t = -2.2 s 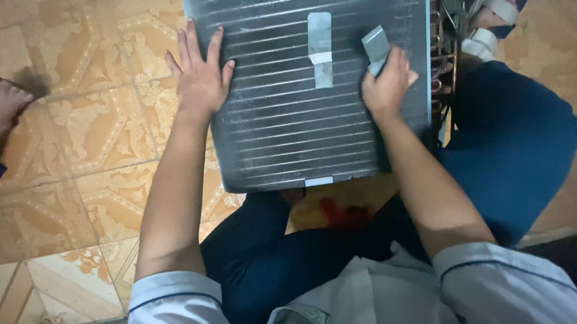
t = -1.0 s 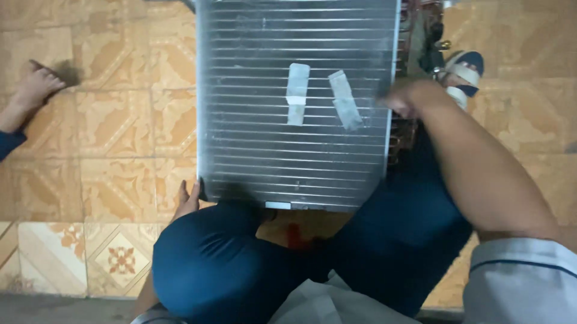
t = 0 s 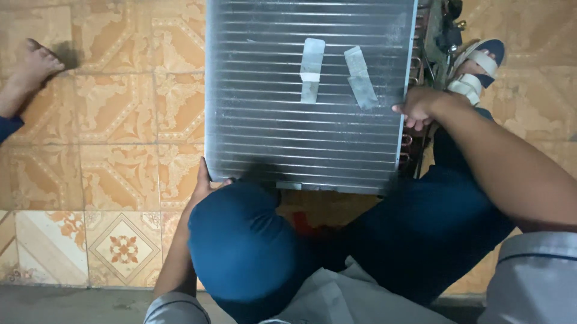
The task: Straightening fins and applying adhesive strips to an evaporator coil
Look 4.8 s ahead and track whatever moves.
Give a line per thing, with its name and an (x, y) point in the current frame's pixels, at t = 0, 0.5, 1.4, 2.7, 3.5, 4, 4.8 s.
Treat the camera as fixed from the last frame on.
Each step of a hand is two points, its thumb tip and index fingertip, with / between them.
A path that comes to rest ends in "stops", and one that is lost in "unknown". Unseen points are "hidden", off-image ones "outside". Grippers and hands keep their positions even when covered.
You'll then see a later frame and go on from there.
finned evaporator coil unit: (313, 83) (309, 81) (317, 68) (317, 68) (346, 115) (343, 113) (347, 97)
left hand: (242, 190)/(205, 160) (236, 182)/(206, 154) (206, 163)/(219, 165) (148, 176)/(168, 179) outside outside (290, 9)/outside
right hand: (395, 109)/(408, 121) (393, 105)/(402, 118) (430, 92)/(420, 100) (461, 89)/(459, 105) outside outside outside

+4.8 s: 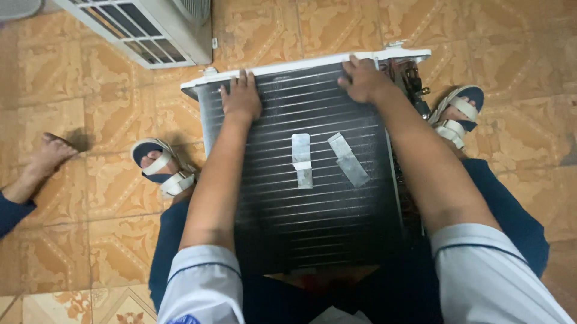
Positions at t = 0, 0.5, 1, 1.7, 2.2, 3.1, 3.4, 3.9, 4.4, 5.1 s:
finned evaporator coil unit: (307, 164) (302, 151) (297, 140) (295, 162) (306, 160) (292, 178) stops
bent metal strip with rounded end: (302, 161) (302, 161) (302, 161) (302, 161) (302, 161) (293, 199) (290, 207) (285, 197) (288, 201) (290, 194)
bent metal strip with square end: (348, 160) (348, 160) (348, 160) (348, 160) (348, 160) (354, 166) (358, 194) (348, 202) (340, 209) (337, 214)
left hand: (251, 99)/(248, 72) (288, 161)/(286, 148) (299, 229)/(296, 215) (293, 243)/(289, 231) (294, 243)/(295, 235) (287, 191)/(295, 175) (288, 190)/(287, 174) (287, 184)/(279, 169) (282, 189)/(281, 172) (279, 182)/(279, 171)
right hand: (339, 79)/(344, 60) (373, 142)/(382, 148) (343, 239)/(350, 237) (336, 235)/(347, 231) (344, 224)/(357, 224) (375, 162)/(379, 164) (380, 170)/(388, 172) (358, 180)/(361, 179) (356, 180)/(352, 177) (342, 186)/(342, 177)

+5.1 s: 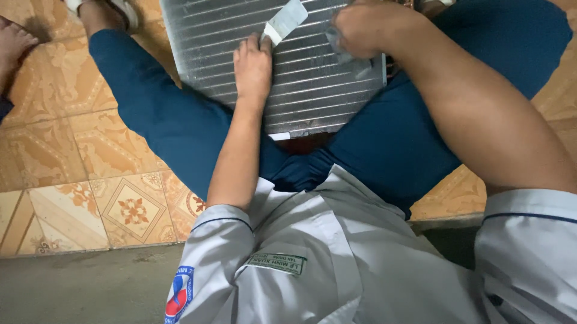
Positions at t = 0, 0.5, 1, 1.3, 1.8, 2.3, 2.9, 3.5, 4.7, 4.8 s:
bent metal strip with rounded end: (281, 26) (301, 47) (316, 53) (314, 57) (319, 59) (314, 52) (313, 45) stops
bent metal strip with square end: (347, 50) (362, 51) (353, 40) (365, 55) (362, 46) (359, 33) (349, 19) (344, 12) stops
left hand: (266, 51)/(264, 37) (282, 71)/(278, 66) (300, 76)/(299, 68) (303, 80)/(297, 65) (307, 87)/(299, 63) (309, 75)/(294, 54) (310, 70)/(295, 50) (311, 66)/(294, 49) (304, 66)/(298, 52) (304, 67)/(298, 52)
right hand: (345, 39)/(344, 30) (365, 42)/(344, 26) (366, 40)/(339, 24) (387, 52)/(382, 54) (382, 60)/(381, 50) (375, 53)/(381, 37) (374, 29)/(371, 18) (365, 19)/(362, 16) (363, 17)/(366, 11) (366, 24)/(365, 21)

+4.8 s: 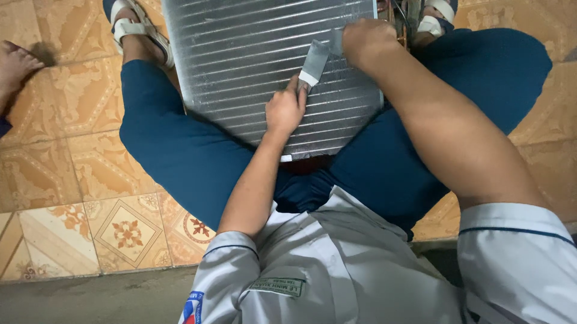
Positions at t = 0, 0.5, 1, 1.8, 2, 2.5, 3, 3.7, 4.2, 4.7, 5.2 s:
bent metal strip with rounded end: (312, 69) (313, 69) (309, 71) (313, 74) (314, 75) (318, 75) (316, 80) (319, 83) (319, 81) (315, 76) (322, 81)
bent metal strip with square end: (336, 42) (336, 37) (344, 42) (346, 40) (346, 39) (359, 41) (353, 40) (367, 37) (374, 26) (376, 38) (371, 61)
left hand: (302, 89)/(297, 74) (303, 88)/(299, 76) (304, 89)/(304, 81) (309, 93)/(304, 79) (309, 95)/(305, 80) (311, 97)/(307, 82) (312, 103)/(302, 80) (318, 114)/(307, 82) (322, 112)/(307, 82) (313, 100)/(303, 77) (314, 106)/(311, 85)
right hand: (359, 49)/(359, 47) (360, 47)/(359, 39) (366, 44)/(366, 42) (373, 44)/(369, 37) (371, 44)/(369, 34) (383, 48)/(384, 45) (378, 46)/(369, 39) (389, 47)/(384, 44) (383, 42)/(383, 21) (379, 54)/(377, 43) (372, 67)/(383, 59)

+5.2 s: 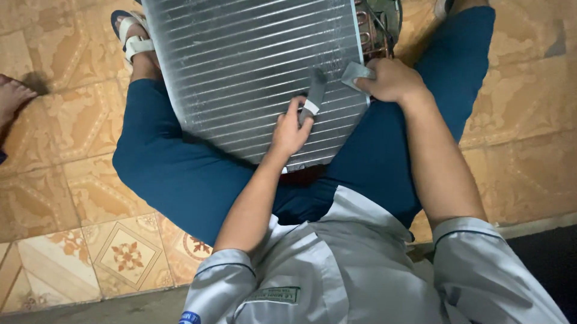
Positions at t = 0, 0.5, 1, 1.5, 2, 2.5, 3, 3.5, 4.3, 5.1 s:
bent metal strip with rounded end: (314, 98) (320, 103) (320, 103) (322, 103) (317, 98) (316, 96) (320, 101) (321, 101) (321, 101) (301, 83)
left hand: (308, 122)/(304, 102) (314, 124)/(310, 105) (313, 124)/(312, 103) (315, 123)/(313, 103) (311, 120)/(309, 100) (310, 118)/(308, 101) (313, 122)/(311, 102) (314, 122)/(314, 102) (313, 118)/(315, 102) (298, 104)/(298, 86)

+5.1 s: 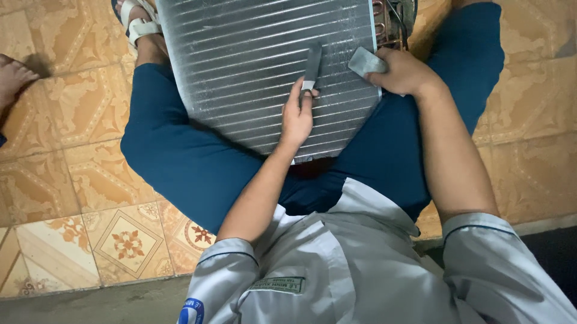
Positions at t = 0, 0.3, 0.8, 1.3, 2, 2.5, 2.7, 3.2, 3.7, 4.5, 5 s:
bent metal strip with rounded end: (310, 75) (305, 71) (307, 76) (299, 78) (314, 86) (301, 88) (275, 86) (295, 93) (291, 93) (301, 93) (314, 95)
bent metal strip with square end: (368, 65) (366, 70) (352, 103) (345, 122) (343, 100) (358, 89) (360, 95) (351, 96) (339, 93) (349, 110) (353, 104)
left hand: (306, 96)/(306, 77) (304, 103)/(297, 73) (307, 108)/(291, 71) (310, 104)/(289, 81) (318, 111)/(301, 87) (309, 110)/(289, 89) (296, 103)/(272, 91) (312, 107)/(288, 89) (303, 103)/(301, 99) (311, 106)/(312, 102) (319, 115)/(319, 111)
right hand: (372, 79)/(375, 61) (379, 97)/(370, 59) (365, 128)/(353, 89) (356, 144)/(355, 114) (353, 126)/(357, 98) (375, 113)/(371, 86) (379, 114)/(367, 85) (372, 109)/(356, 86) (356, 112)/(360, 81) (362, 120)/(363, 101) (361, 115)/(362, 93)

